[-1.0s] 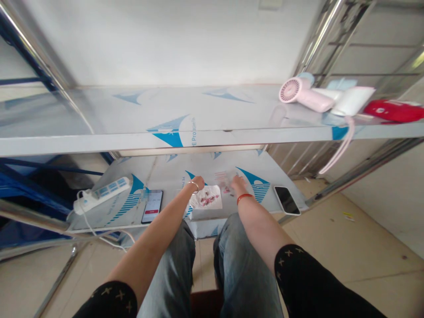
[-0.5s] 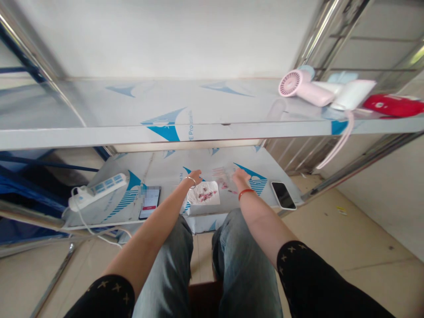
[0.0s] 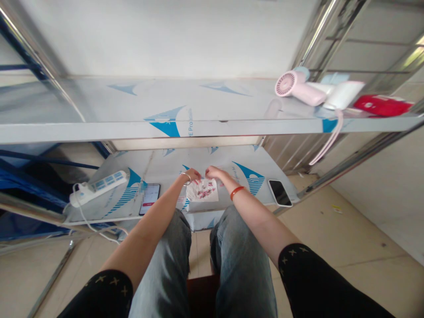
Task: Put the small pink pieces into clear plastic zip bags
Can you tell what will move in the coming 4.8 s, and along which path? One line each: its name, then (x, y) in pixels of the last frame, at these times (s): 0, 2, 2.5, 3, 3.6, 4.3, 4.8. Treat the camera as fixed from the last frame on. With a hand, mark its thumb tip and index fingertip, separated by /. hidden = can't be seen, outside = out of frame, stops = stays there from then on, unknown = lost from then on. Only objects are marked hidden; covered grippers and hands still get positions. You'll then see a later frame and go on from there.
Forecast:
small pink pieces: hidden (198, 178) (197, 179) (196, 173) (196, 171) stops
left hand: (200, 180)/(202, 180) (196, 178)/(197, 181) (195, 179)/(196, 184) (194, 172)/(195, 178) (193, 171)/(193, 176) unknown
right hand: (208, 179)/(207, 179) (196, 178)/(199, 180) (196, 179)/(199, 181) (195, 176)/(197, 177) (195, 173)/(197, 174) stops

